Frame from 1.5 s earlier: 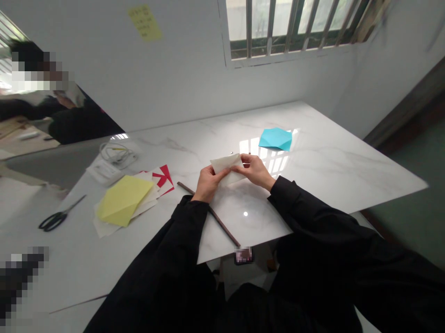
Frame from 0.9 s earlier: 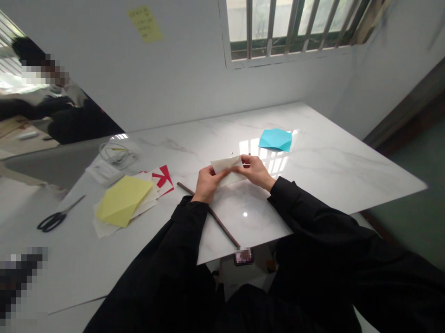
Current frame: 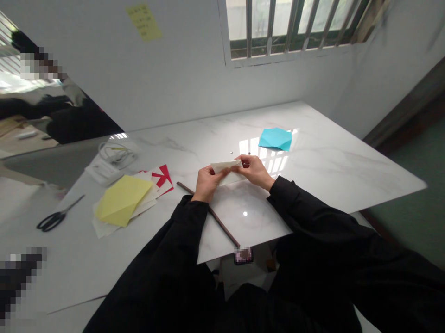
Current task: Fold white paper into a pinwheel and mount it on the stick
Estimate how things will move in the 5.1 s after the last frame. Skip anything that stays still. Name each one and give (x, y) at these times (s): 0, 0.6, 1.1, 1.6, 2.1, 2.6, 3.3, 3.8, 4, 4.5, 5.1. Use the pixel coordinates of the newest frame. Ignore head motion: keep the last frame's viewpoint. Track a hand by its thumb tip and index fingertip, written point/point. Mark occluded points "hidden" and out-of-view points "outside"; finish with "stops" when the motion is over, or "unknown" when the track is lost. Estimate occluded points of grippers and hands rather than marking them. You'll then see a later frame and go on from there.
folded white paper square: (227, 166) (226, 166) (228, 164) (229, 171) (233, 163) (234, 163) (236, 161) (238, 160) (238, 160) (245, 185) (241, 185)
brown wooden stick: (211, 211) (211, 211) (211, 211) (211, 211) (211, 211) (209, 211) (231, 210) (222, 228) (222, 230) (221, 239) (208, 237)
left hand: (233, 168)/(228, 167) (233, 168)/(229, 166) (231, 166)/(227, 162) (229, 164)/(227, 164) (210, 178)/(209, 174) (177, 189)/(185, 183) (207, 165)/(208, 161) (221, 173)/(222, 166) (222, 176)/(224, 168) (226, 183)/(229, 172) (227, 184)/(229, 177)
right hand: (229, 168)/(232, 166) (228, 168)/(232, 167) (226, 168)/(229, 166) (228, 171)/(230, 170) (234, 163)/(237, 164) (235, 165)/(235, 162) (237, 162)/(237, 159) (238, 162)/(237, 160) (240, 164)/(237, 160) (243, 182)/(245, 180) (240, 184)/(242, 180)

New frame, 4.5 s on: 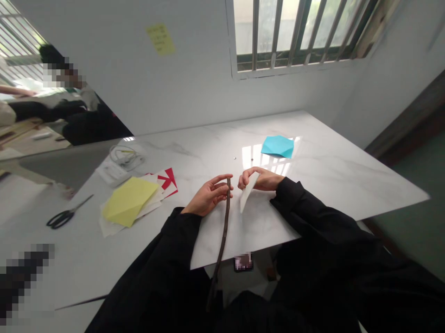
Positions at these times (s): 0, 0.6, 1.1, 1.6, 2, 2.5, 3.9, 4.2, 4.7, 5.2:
folded white paper square: (248, 191) (244, 190) (239, 184) (239, 184) (239, 185) (240, 189) (236, 186) stops
brown wooden stick: (223, 242) (211, 240) (216, 239) (211, 237) (225, 238) (227, 241) stops
right hand: (247, 187)/(248, 185) (243, 189)/(245, 185) (239, 186)/(236, 182) (237, 187)/(238, 183) (238, 190)/(240, 184) (238, 192)/(241, 186) (237, 187)/(235, 181) stops

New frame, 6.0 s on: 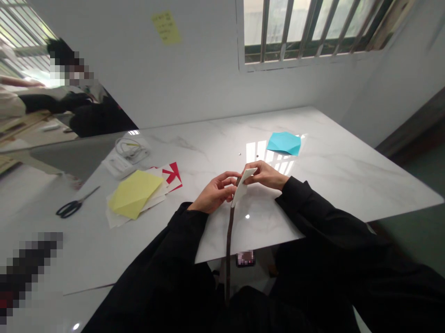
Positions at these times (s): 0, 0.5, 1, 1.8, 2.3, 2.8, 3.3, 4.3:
folded white paper square: (242, 186) (243, 185) (243, 185) (237, 182) (232, 174) (203, 164) (206, 156) (210, 157)
brown wooden stick: (229, 240) (228, 238) (228, 238) (229, 239) (230, 235) (233, 219) (240, 201) (246, 203)
left hand: (239, 189)/(241, 178) (239, 191)/(241, 180) (239, 191)/(241, 180) (237, 188)/(237, 175) (230, 178)/(231, 167) (203, 165)/(203, 160) (208, 156)/(207, 151) (207, 159)/(206, 151)
right hand: (242, 184)/(243, 180) (242, 185)/(245, 180) (242, 184)/(244, 180) (239, 182)/(236, 176) (239, 173)/(234, 170) (243, 160)/(242, 164) (231, 154)/(230, 168) (227, 189)/(230, 192)

